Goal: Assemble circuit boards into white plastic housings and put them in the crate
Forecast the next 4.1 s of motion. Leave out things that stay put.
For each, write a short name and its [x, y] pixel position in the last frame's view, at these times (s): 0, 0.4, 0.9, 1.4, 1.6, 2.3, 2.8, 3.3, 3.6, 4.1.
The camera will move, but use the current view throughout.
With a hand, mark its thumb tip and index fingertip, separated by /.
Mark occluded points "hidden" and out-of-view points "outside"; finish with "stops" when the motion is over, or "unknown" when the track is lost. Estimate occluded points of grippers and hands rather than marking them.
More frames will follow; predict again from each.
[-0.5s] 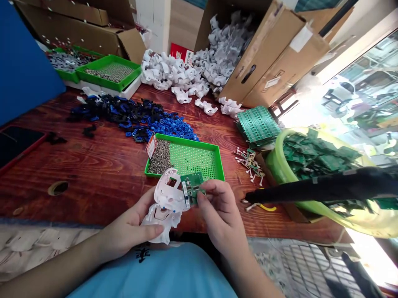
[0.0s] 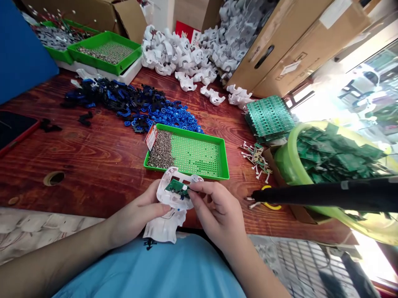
white plastic housing: [170, 207] [171, 210] [171, 204] [169, 210] [167, 210] [163, 207] [162, 203] [159, 202] [158, 199] [155, 199]
large green circuit board: [178, 189] [179, 189] [179, 190] [173, 191] [171, 191] [169, 185] [168, 184] [162, 183] stops
left hand: [174, 205]/[178, 182] [179, 209]/[183, 180] [177, 202]/[177, 182] [176, 210]/[175, 184] [175, 209]/[175, 184] [177, 191]/[172, 178] [171, 202]/[170, 178] [168, 200]/[168, 175] [165, 198]/[165, 174] [165, 193]/[167, 176]
right hand: [194, 194]/[190, 191] [192, 184]/[189, 181] [192, 184]/[191, 184] [187, 183]/[185, 183] [187, 182]/[184, 182] [182, 185]/[180, 176] [175, 194]/[176, 192] [167, 192]/[169, 191] [170, 191]/[171, 188] [168, 193]/[167, 191]

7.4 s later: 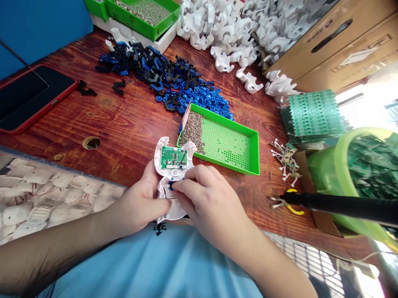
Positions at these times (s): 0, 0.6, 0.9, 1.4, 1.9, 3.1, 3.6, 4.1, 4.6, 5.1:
white plastic housing: [170, 180] [174, 181] [174, 182] [173, 183] [204, 186] [204, 190] stops
large green circuit board: [174, 158] [176, 161] [177, 160] [174, 163] [201, 169] [206, 174] stops
blue plastic button: [172, 185] [174, 189] [173, 191] [168, 189] [193, 190] [196, 193] [196, 193] [196, 193] [196, 193] hidden
black and blue plastic bracket: hidden hidden hidden hidden hidden hidden hidden [189, 181] [194, 202] hidden
small circuit board with wire: hidden hidden hidden hidden hidden hidden hidden [238, 195] [232, 213] [222, 213]
left hand: [184, 199]/[179, 157] [186, 201]/[181, 159] [190, 207]/[183, 161] [181, 191]/[175, 164] [207, 194]/[196, 158] [159, 89]/[153, 84] [155, 85]/[148, 81] [194, 161]/[203, 167] [215, 210]/[224, 197] [203, 206]/[237, 210]

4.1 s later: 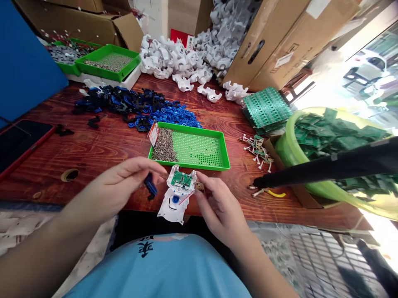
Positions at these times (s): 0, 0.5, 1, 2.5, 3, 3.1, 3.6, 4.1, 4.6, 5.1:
black and blue plastic bracket: [150, 185] [159, 203] hidden [174, 197] [174, 200] [174, 201] [174, 199] [173, 202] stops
small circuit board with wire: [198, 188] [186, 203] [180, 205] [181, 190] [178, 193] [177, 195] [176, 192] [174, 195] stops
left hand: [152, 167]/[163, 171] [180, 206]/[188, 193] [164, 204]/[185, 198] [175, 191]/[174, 185] [178, 198]/[181, 183] [177, 198]/[182, 188] [177, 195]/[180, 192] [174, 197]/[176, 197] stops
right hand: [200, 196]/[195, 172] [187, 210]/[181, 181] [193, 200]/[185, 190] [189, 201]/[184, 188] [188, 201]/[177, 193] [187, 201]/[176, 194] [184, 197]/[178, 193] [179, 198]/[176, 192] [178, 200]/[175, 191] [178, 215]/[173, 189]

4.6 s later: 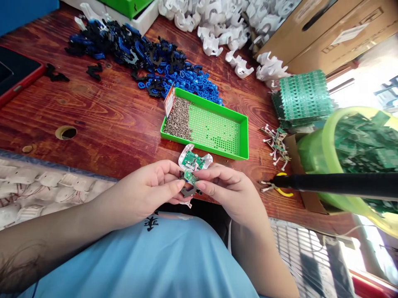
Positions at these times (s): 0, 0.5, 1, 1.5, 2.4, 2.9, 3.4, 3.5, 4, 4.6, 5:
black and blue plastic bracket: [188, 188] [187, 186] [188, 184] [184, 180] [179, 180] [180, 181] [180, 181] [182, 181] [184, 203] stops
small circuit board with wire: [190, 178] [191, 179] [192, 177] [188, 180] [183, 176] [183, 178] [183, 178] [185, 178] [176, 209] [176, 216] [173, 213]
left hand: [195, 180]/[192, 180] [191, 179]/[192, 178] [191, 179]/[193, 174] [188, 185]/[194, 169] [189, 183]/[193, 159] [192, 181]/[195, 167] [192, 179]/[194, 170] [190, 180]/[193, 169] [158, 203]/[192, 193] [154, 209]/[184, 207] [151, 208]/[188, 197]
right hand: [196, 185]/[194, 175] [193, 200]/[193, 172] [201, 192]/[197, 173] [205, 193]/[197, 179] [199, 186]/[191, 180] [200, 189]/[190, 184] [196, 197]/[190, 183] [196, 198]/[196, 181] [202, 214]/[199, 208] [208, 226]/[196, 217] [207, 225]/[194, 216]

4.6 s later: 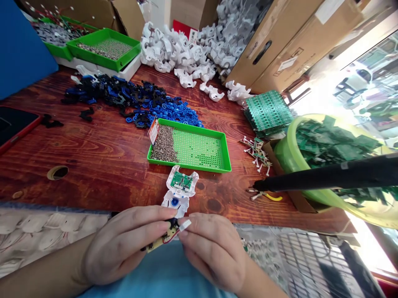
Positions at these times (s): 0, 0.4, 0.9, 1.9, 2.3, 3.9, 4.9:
black and blue plastic bracket: [171, 227] [169, 227] [172, 237] [166, 203] [188, 191] [175, 210] [177, 213]
small circuit board with wire: [162, 239] [159, 237] [163, 253] [167, 198] [189, 184] [174, 203] [177, 205]
left hand: [143, 237]/[166, 228] [141, 237]/[169, 218] [143, 248]/[159, 247] [176, 202]/[176, 193] [163, 201]/[163, 189] [175, 207]/[173, 198] [177, 206]/[175, 192]
right hand: [192, 244]/[177, 236] [190, 242]/[176, 235] [197, 254]/[177, 245] [171, 219]/[172, 196] [191, 198]/[195, 182] [189, 210]/[189, 194] [195, 215]/[192, 205]

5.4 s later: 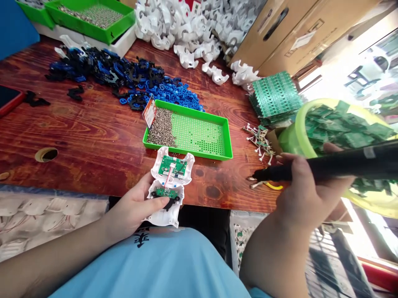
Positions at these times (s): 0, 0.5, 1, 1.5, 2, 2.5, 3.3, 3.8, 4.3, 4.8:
white plastic housing: [169, 186] [175, 181] [176, 180] [176, 178] [175, 179] [175, 180] [176, 182] [175, 180] stops
black and blue plastic bracket: [169, 201] [177, 194] [178, 194] [178, 192] [177, 193] [176, 195] [177, 196] [177, 195] stops
small circuit board with wire: [167, 194] [174, 188] [175, 188] [175, 187] [174, 187] [175, 189] [175, 190] [175, 189] stops
black electric screwdriver: [333, 166] [299, 83] [264, 88] [258, 95] hidden hidden hidden [243, 94] [242, 99] hidden
left hand: [173, 194]/[173, 176] [184, 192]/[183, 180] [184, 189]/[184, 177] [185, 186]/[185, 175] [186, 186]/[184, 172] [184, 188]/[184, 172] [184, 190]/[185, 175] [183, 191]/[184, 176] [181, 189]/[184, 174] [183, 187]/[187, 169]
right hand: [298, 158]/[335, 147] [260, 100]/[260, 99] [232, 105]/[233, 104] [228, 107]/[230, 110] [246, 114]/[247, 110] [232, 125]/[231, 118] [254, 121]/[252, 118] [229, 101]/[235, 100] [226, 102]/[233, 103] [232, 132]/[235, 164]

